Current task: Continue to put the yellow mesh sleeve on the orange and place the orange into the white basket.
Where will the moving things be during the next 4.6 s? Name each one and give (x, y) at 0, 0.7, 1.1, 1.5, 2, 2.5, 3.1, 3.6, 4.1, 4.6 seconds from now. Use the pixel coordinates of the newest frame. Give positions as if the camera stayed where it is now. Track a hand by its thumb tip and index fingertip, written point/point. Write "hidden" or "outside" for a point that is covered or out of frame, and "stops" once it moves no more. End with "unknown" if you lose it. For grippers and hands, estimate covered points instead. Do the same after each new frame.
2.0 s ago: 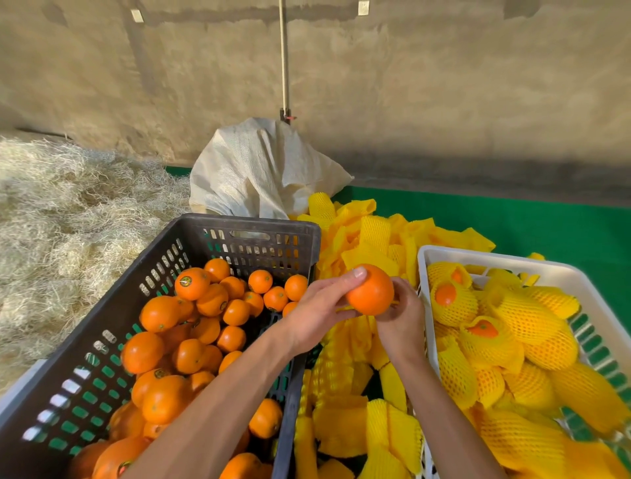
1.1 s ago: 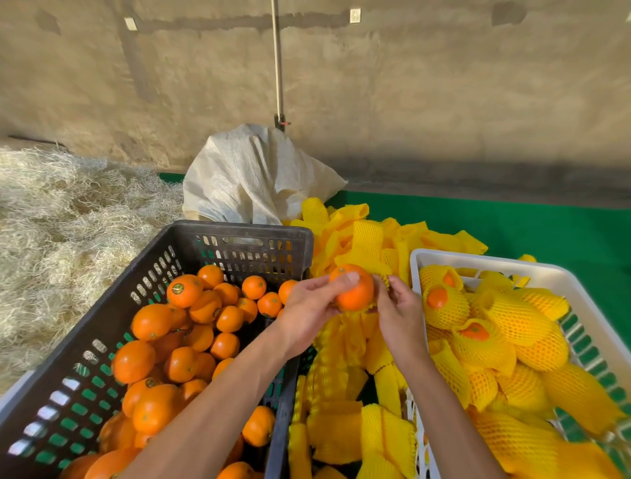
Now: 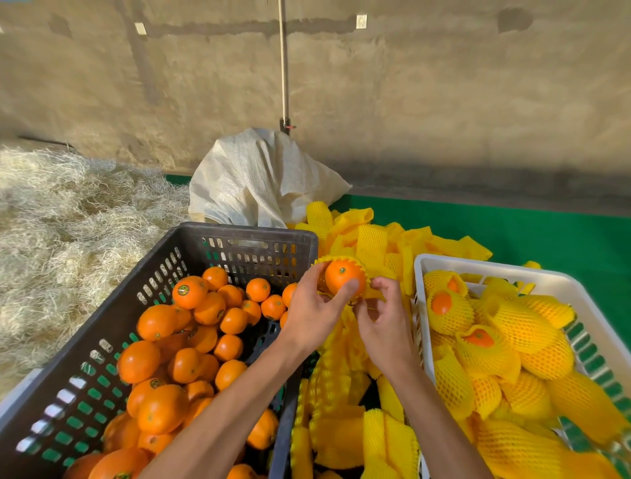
orange: (344, 278) (343, 284) (342, 287) (342, 277) (369, 288) hidden hidden hidden hidden hidden
yellow mesh sleeve: (343, 263) (347, 271) (345, 273) (343, 273) (369, 286) (493, 287) (480, 284) stops
orange: (231, 375) (231, 375) (231, 375) (231, 375) (231, 375) (231, 375) (231, 375) (267, 345) (303, 315) (339, 285)
yellow mesh sleeve: hidden hidden hidden hidden hidden hidden hidden hidden (346, 345) (369, 311)
left hand: (357, 280)/(342, 258) (359, 286)/(330, 264) (344, 271)/(331, 260) (351, 286)/(326, 261) (366, 311)/(351, 261) (368, 305)/(365, 284) (289, 272)/(291, 268) (245, 384)/(251, 357) (283, 313)/(279, 304) (356, 289)/(347, 259)
right hand: (355, 298)/(368, 279) (377, 292)/(379, 284) (352, 302)/(361, 276) (366, 296)/(369, 272) (358, 283)/(360, 282) (429, 269)/(422, 267) (356, 368)/(348, 353) (348, 432)/(354, 399) (338, 340)/(345, 347) (387, 289)/(372, 288)

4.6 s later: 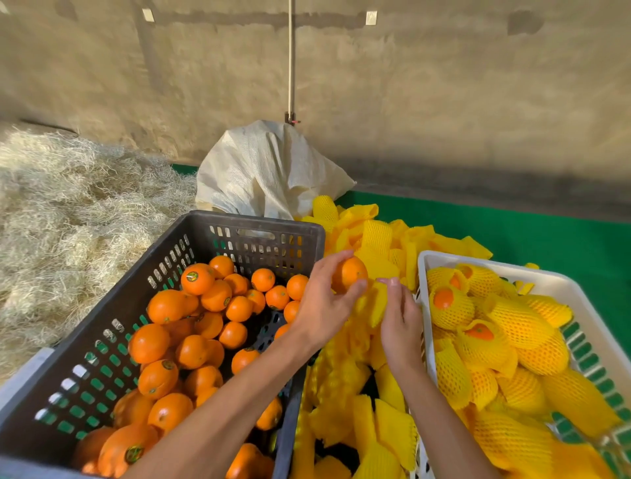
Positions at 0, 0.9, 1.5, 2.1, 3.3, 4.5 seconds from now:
orange: (349, 274) (339, 264) (383, 303) (359, 279) stops
yellow mesh sleeve: (375, 301) (359, 291) (376, 331) (368, 305) (363, 269) (358, 266)
left hand: (364, 279)/(355, 250) (341, 262)/(330, 242) (387, 309)/(386, 284) (369, 269)/(357, 279) (379, 282)/(358, 257) (373, 277)/(354, 244)
right hand: (394, 281)/(378, 279) (367, 288)/(367, 270) (374, 309)/(381, 303) (365, 296)/(366, 286) (378, 291)/(381, 275) (362, 293)/(371, 268)

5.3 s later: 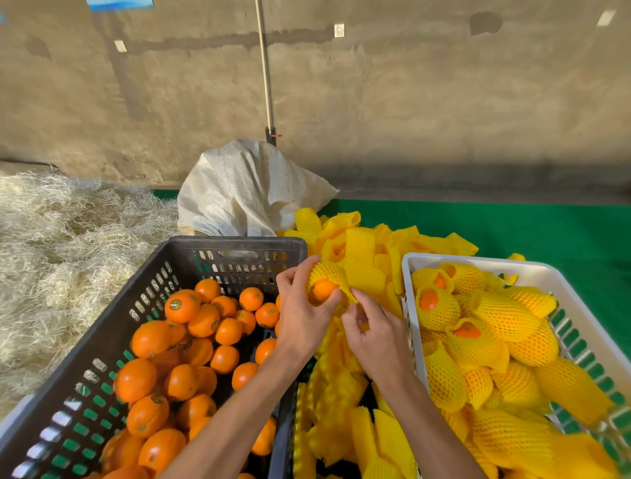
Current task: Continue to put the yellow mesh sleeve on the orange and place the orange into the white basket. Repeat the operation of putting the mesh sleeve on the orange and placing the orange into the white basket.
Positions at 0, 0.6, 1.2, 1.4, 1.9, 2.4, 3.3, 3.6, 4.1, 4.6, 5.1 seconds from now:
orange: (325, 287) (374, 287) (581, 425) hidden hidden hidden hidden hidden hidden hidden hidden
yellow mesh sleeve: (330, 277) (371, 285) (569, 408) stops
orange: (246, 376) (246, 376) (246, 376) (248, 370) (253, 356) (256, 345) (290, 292) (292, 285) (326, 286) (329, 286) (362, 298)
yellow mesh sleeve: hidden hidden hidden hidden hidden hidden hidden (321, 349) (349, 297) (360, 302) (370, 319)
left hand: (340, 290)/(320, 254) (364, 313)/(344, 257) (351, 302)/(349, 284) (296, 282)/(302, 265) (274, 371)/(268, 336) (264, 368)/(251, 335) (312, 292)/(295, 261) (317, 282)/(290, 248) (343, 283)/(314, 264) (347, 285)/(315, 270) (364, 282)/(363, 294)
right hand: (351, 304)/(354, 283) (374, 286)/(379, 275) (359, 317)/(369, 299) (353, 355)/(350, 321) (345, 429)/(341, 399) (325, 438)/(326, 415) (319, 475)/(316, 427) (316, 360)/(327, 358) (358, 288)/(351, 289) (357, 302)/(355, 286) (368, 310)/(364, 298)

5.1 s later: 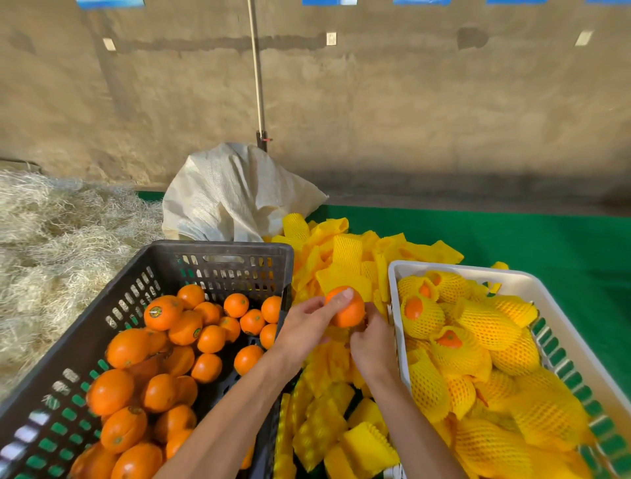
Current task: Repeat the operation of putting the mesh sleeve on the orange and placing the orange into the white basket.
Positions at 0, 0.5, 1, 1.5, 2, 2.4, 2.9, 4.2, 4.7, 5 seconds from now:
orange: (345, 307) (348, 313) (347, 317) (322, 298) (332, 294) (324, 297) (326, 297) (498, 391) hidden hidden
yellow mesh sleeve: (355, 327) (354, 333) (354, 339) (344, 289) (343, 281) (332, 287) (332, 294) (490, 397) stops
orange: (248, 360) (248, 360) (248, 360) (248, 360) (248, 360) (248, 360) (248, 360) (253, 359) (263, 342) (259, 271)
left hand: (349, 290)/(348, 303) (347, 290)/(345, 296) (355, 297)/(349, 311) (342, 287)/(327, 286) (349, 300)/(332, 277) (346, 300)/(319, 273) (328, 300)/(326, 274) (251, 372)/(249, 337) (258, 360)/(250, 334) (283, 272)/(244, 253)
right hand: (353, 318)/(350, 306) (341, 316)/(348, 314) (362, 306)/(353, 310) (352, 300)/(357, 314) (351, 310)/(360, 303) (350, 307)/(353, 288) (343, 311)/(347, 296) (325, 343)/(333, 325) (327, 372)/(334, 358) (339, 314)/(345, 304)

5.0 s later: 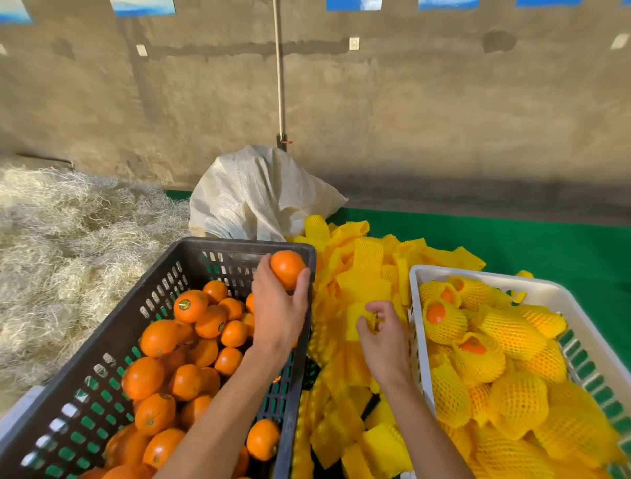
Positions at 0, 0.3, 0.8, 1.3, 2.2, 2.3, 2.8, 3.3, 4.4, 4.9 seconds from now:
orange: (287, 269) (352, 295) (349, 293) (357, 302) (345, 297) (347, 299) (353, 308) (358, 304) hidden hidden
yellow mesh sleeve: (363, 319) (369, 336) (359, 320) (367, 326) (354, 291) (357, 291) (361, 313) (359, 298) (591, 390) (591, 390)
orange: (235, 334) (235, 334) (235, 334) (235, 334) (235, 334) (235, 334) (235, 334) (235, 334) (235, 334) (248, 317)
left hand: (309, 271)/(271, 251) (367, 291)/(355, 288) (341, 275)/(359, 285) (359, 286)/(359, 290) (351, 301)/(337, 277) (360, 301)/(339, 273) (368, 316)/(365, 291) (374, 306)/(344, 282) (276, 331)/(268, 320) (250, 353)/(240, 320)
right hand: (361, 315)/(367, 306) (380, 298)/(380, 290) (356, 313)/(362, 298) (382, 301)/(373, 299) (350, 309)/(352, 306) (352, 308)/(355, 301) (379, 301)/(371, 299) (381, 301)/(374, 294) (341, 346)/(354, 331) (340, 410)/(350, 393)

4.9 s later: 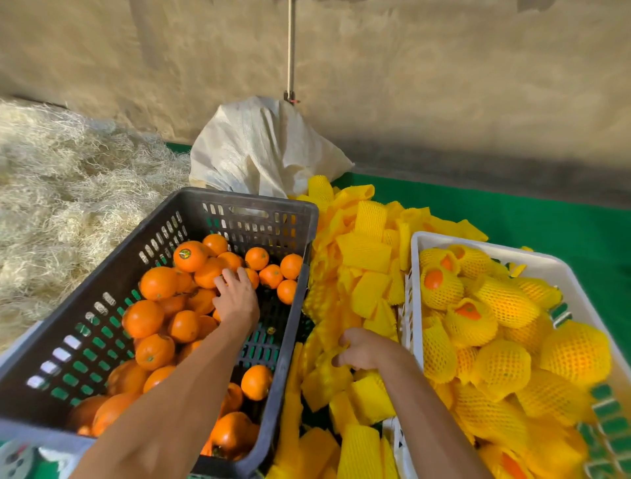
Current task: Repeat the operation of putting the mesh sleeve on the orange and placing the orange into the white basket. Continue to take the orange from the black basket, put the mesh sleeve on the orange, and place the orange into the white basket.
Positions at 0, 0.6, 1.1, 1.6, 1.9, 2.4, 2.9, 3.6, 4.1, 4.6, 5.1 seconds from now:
orange: (248, 266) (264, 249) (350, 251) (341, 252) (354, 259) (380, 282) (368, 272) (354, 268) (361, 269) (351, 255) (418, 264)
yellow mesh sleeve: hidden hidden (378, 274) (356, 273) (365, 285) (375, 280) (387, 274) (366, 268) (360, 265) (350, 258) (412, 268)
left hand: (247, 305)/(238, 273) (279, 256)/(274, 238) (361, 244)/(354, 243) (338, 238)/(341, 245) (368, 262)/(350, 253) (383, 270)/(379, 274) (383, 280)/(367, 267) (370, 272)/(350, 252) (369, 282)/(354, 255) (350, 269)/(344, 229) (330, 254)/(342, 228)
right hand: (331, 362)/(341, 348) (333, 378)/(334, 362) (374, 270)/(378, 267) (364, 266)/(366, 257) (359, 283)/(368, 267) (363, 289)/(369, 284) (389, 266)/(390, 267) (369, 274)/(370, 267) (375, 276)/(374, 259) (367, 270)/(372, 261) (423, 254)/(399, 253)

